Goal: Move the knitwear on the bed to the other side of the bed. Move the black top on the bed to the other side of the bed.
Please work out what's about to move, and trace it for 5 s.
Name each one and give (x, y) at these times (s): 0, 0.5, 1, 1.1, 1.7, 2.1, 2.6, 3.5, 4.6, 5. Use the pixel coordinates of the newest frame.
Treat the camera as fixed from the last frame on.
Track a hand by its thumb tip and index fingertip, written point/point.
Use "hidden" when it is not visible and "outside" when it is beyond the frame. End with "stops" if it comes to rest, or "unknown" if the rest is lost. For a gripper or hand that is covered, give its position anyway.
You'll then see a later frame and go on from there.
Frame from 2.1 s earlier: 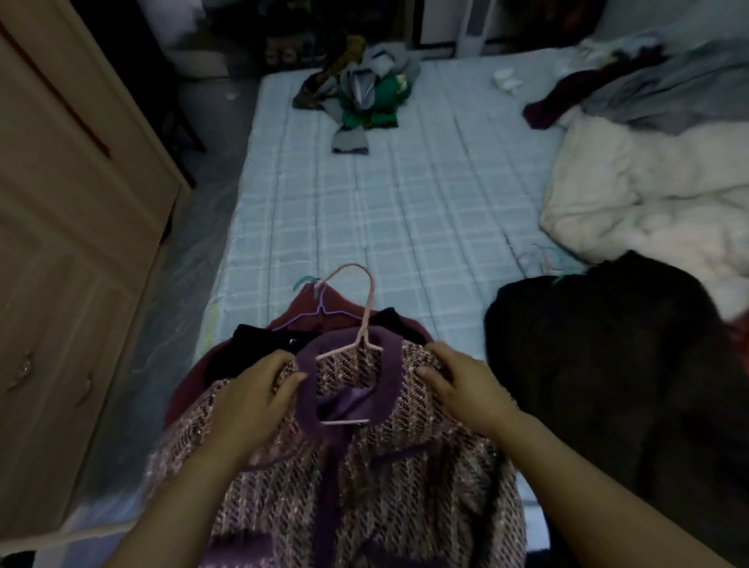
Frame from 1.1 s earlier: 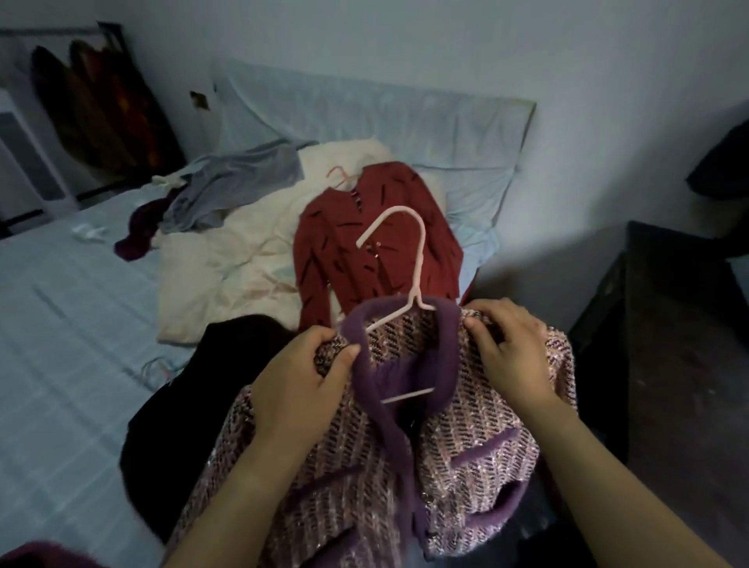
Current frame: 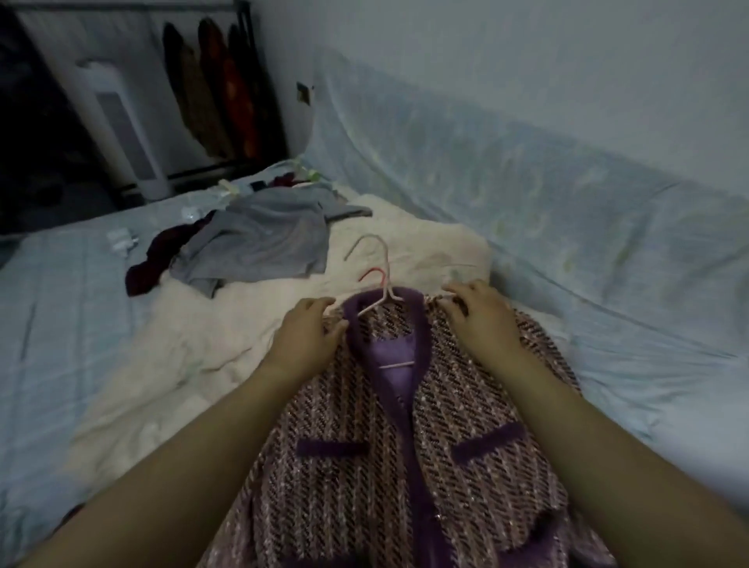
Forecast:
tweed knit jacket with purple trim on a pink hanger: (410, 463) (376, 449) stops
left hand: (344, 325)/(334, 305) (204, 553)/(197, 521) unknown
right hand: (441, 300)/(444, 291) (268, 492)/(281, 449) unknown

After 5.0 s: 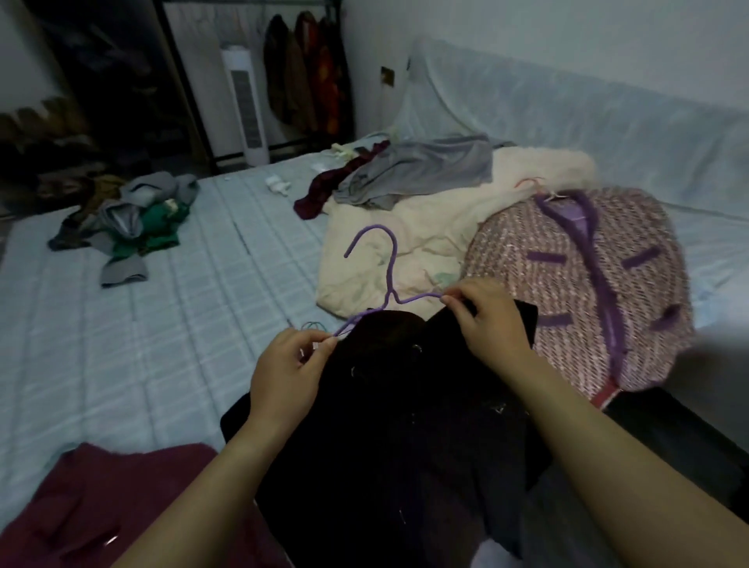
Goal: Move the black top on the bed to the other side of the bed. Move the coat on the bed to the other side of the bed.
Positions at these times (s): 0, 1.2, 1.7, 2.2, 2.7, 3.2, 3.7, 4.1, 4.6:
black drawstring garment on a purple hanger: (404, 439) (408, 402) stops
maroon buttoned coat on a teal hanger: (117, 515) (117, 515) (117, 515) outside outside outside outside (734, 374) (606, 264)
left hand: (333, 339)/(338, 345) (150, 470)/(143, 475) outside outside outside outside outside outside/(748, 233) (594, 169)/(587, 167)
right hand: (445, 297)/(443, 298) (193, 437)/(198, 423) (125, 477)/(138, 448) (101, 501)/(108, 493) (183, 565)/(180, 541) outside outside outside (656, 153)/(652, 149)

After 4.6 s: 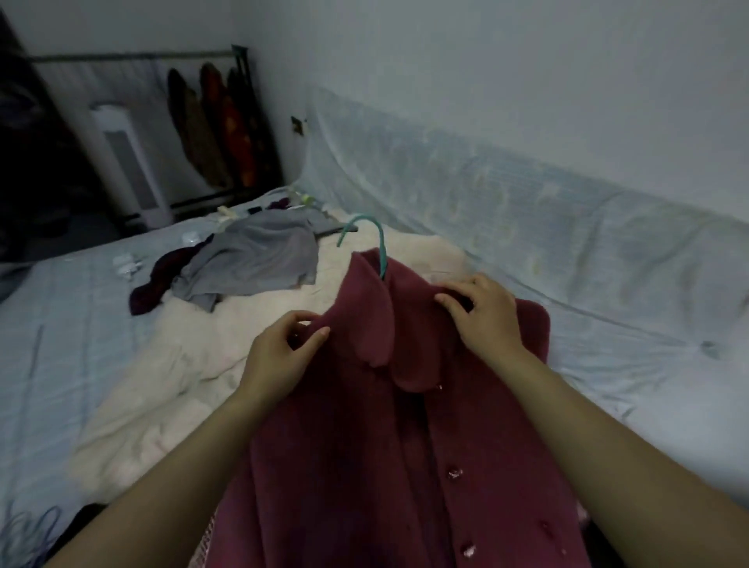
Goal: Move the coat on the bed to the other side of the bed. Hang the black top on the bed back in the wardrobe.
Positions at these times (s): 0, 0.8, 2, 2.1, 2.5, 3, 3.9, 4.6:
black drawstring garment on a purple hanger: (80, 525) (80, 525) outside outside outside outside hidden hidden
maroon buttoned coat on a teal hanger: (404, 451) (297, 545) stops
left hand: (326, 330)/(323, 322) (134, 543)/(131, 517) outside outside outside unknown
right hand: (437, 293)/(437, 281) (176, 486)/(179, 457) outside outside outside unknown

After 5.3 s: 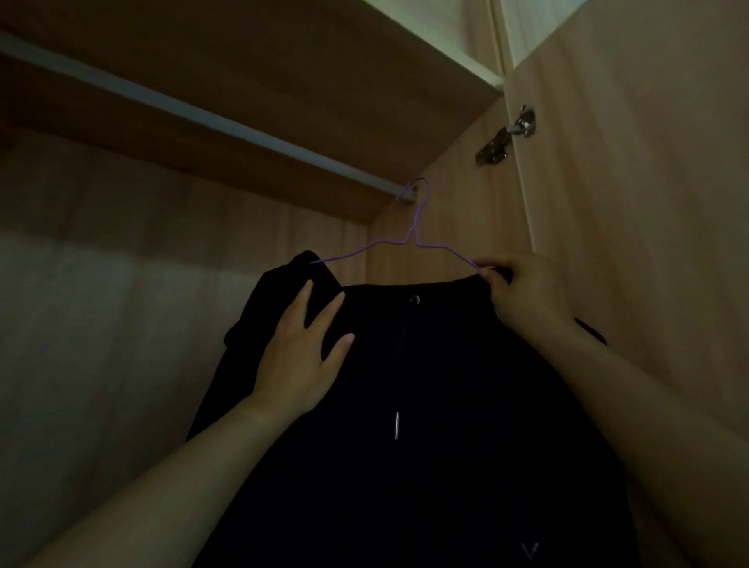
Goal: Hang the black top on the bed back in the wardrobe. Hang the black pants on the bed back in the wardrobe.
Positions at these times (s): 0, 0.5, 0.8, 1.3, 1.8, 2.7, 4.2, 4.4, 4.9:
black drawstring garment on a purple hanger: (404, 445) (392, 321) (385, 326) (363, 368) stops
left hand: (349, 332)/(341, 289) (372, 276)/(365, 255) (373, 290)/(368, 268) (366, 386)/(374, 355) outside unknown
right hand: (481, 266)/(470, 261) (437, 209)/(430, 204) (413, 222)/(412, 222) (404, 351)/(413, 323) outside unknown

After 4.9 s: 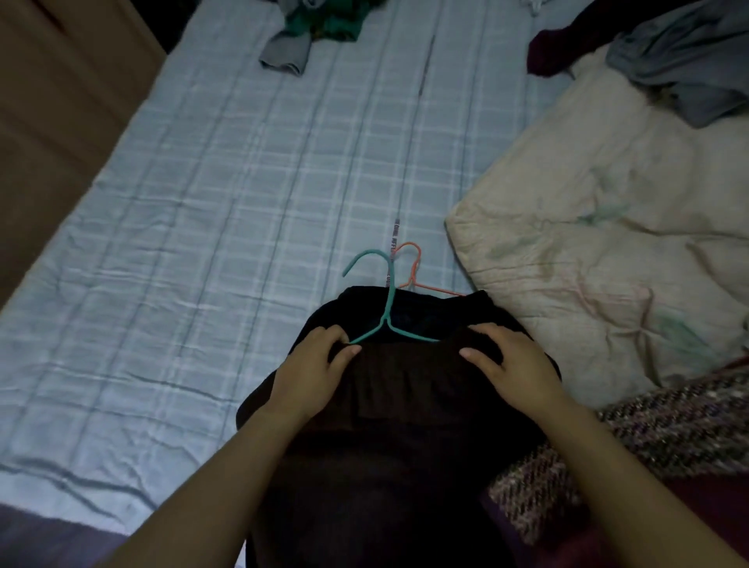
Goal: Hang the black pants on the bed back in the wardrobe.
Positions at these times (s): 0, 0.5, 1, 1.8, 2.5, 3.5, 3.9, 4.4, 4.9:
dark brown pants on a teal hanger: (386, 457) outside outside outside hidden hidden hidden hidden hidden
left hand: (357, 343)/(350, 346) outside unknown
right hand: (460, 346)/(467, 327) outside outside unknown

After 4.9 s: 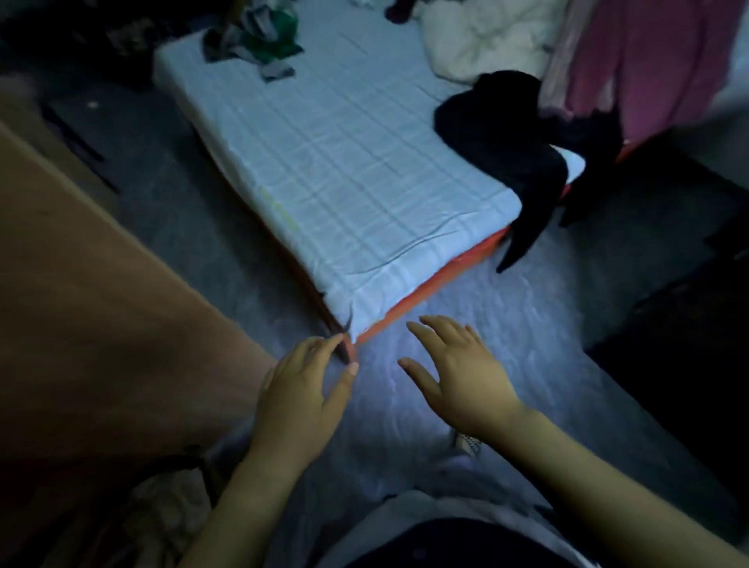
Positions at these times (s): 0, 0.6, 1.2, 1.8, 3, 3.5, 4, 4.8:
black pants on an orange hanger: (515, 141) (515, 141) (515, 141) (515, 141) (540, 84) (541, 157) (450, 319) hidden
left hand: (352, 366)/(340, 343) (605, 153)/(581, 153) (560, 41)/(544, 44) (479, 76)/(465, 83) (511, 44)/(501, 57) (553, 152)/(527, 169) (470, 284)/(426, 309) unknown
right hand: (402, 359)/(409, 333) (638, 156)/(633, 151) (590, 33)/(589, 31) (505, 65)/(498, 63) (528, 33)/(518, 32) (538, 98)/(528, 95) (409, 193)/(388, 201) unknown

